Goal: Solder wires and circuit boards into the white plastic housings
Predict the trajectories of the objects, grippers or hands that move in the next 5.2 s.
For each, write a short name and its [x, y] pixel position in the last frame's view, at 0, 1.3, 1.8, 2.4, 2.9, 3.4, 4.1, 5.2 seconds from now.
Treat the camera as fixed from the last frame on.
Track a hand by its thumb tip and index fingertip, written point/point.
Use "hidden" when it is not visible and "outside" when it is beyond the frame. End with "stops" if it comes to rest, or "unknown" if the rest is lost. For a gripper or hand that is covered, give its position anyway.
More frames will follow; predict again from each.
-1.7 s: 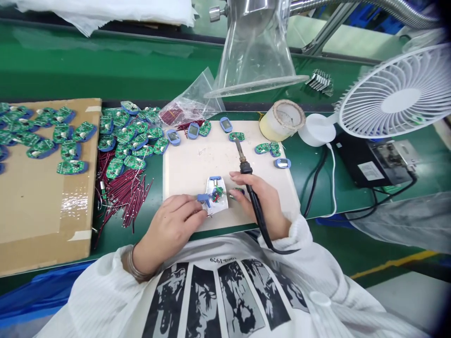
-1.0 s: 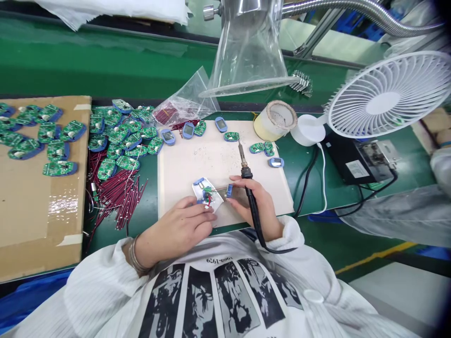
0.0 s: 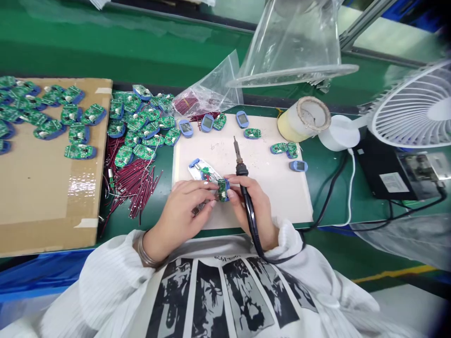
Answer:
black soldering iron: [246, 192] [243, 198] [244, 203] [240, 201] [254, 204] [264, 219] [283, 247] [285, 249]
right hand: [230, 193]/[229, 181] [231, 190]/[225, 186] [227, 200]/[227, 196] [226, 199]/[226, 188] [238, 198]/[236, 190] unknown

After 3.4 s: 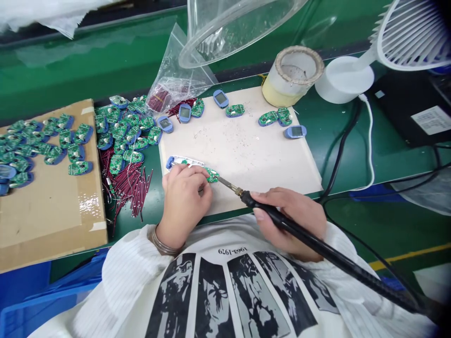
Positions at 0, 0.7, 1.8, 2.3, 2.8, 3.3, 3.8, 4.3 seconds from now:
black soldering iron: [248, 196] [266, 220] [268, 222] [273, 221] [275, 216] [266, 224] stops

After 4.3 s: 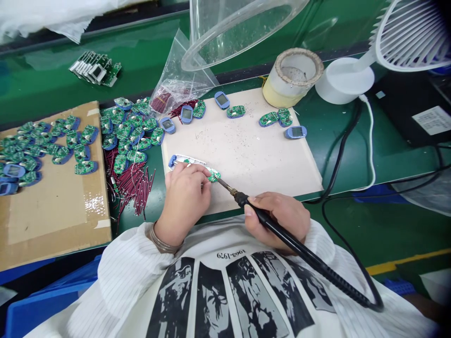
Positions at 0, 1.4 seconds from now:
black soldering iron: [268, 221] [258, 224]

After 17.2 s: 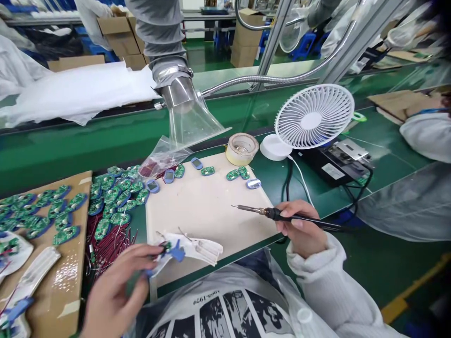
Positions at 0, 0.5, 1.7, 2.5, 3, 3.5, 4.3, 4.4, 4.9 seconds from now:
black soldering iron: [285, 216] [289, 210] [212, 236] [192, 229] [188, 230] [187, 233] [201, 240] [200, 241] [198, 242]
white plastic housing with wires: [182, 251] [217, 205] stops
green circuit board in blue shell: [153, 187] [153, 187] [174, 226] [169, 231] [171, 230] [172, 229] [171, 233] stops
thin silver solder wire: hidden hidden hidden [146, 242] [156, 246] [156, 246] [157, 240] stops
left hand: [143, 279]/[158, 272] [170, 199]/[172, 199] [171, 233]/[172, 222] [148, 243]/[154, 242] [154, 251]/[157, 252] [154, 246]/[158, 248] [158, 241]/[159, 244] stops
right hand: [294, 220]/[286, 216] [298, 217]/[288, 211] [213, 239]/[204, 236] [182, 232]/[176, 227] [175, 234]/[171, 225] [176, 238]/[170, 227] [191, 235]/[191, 236] [190, 236]/[189, 239] [189, 237]/[187, 239]

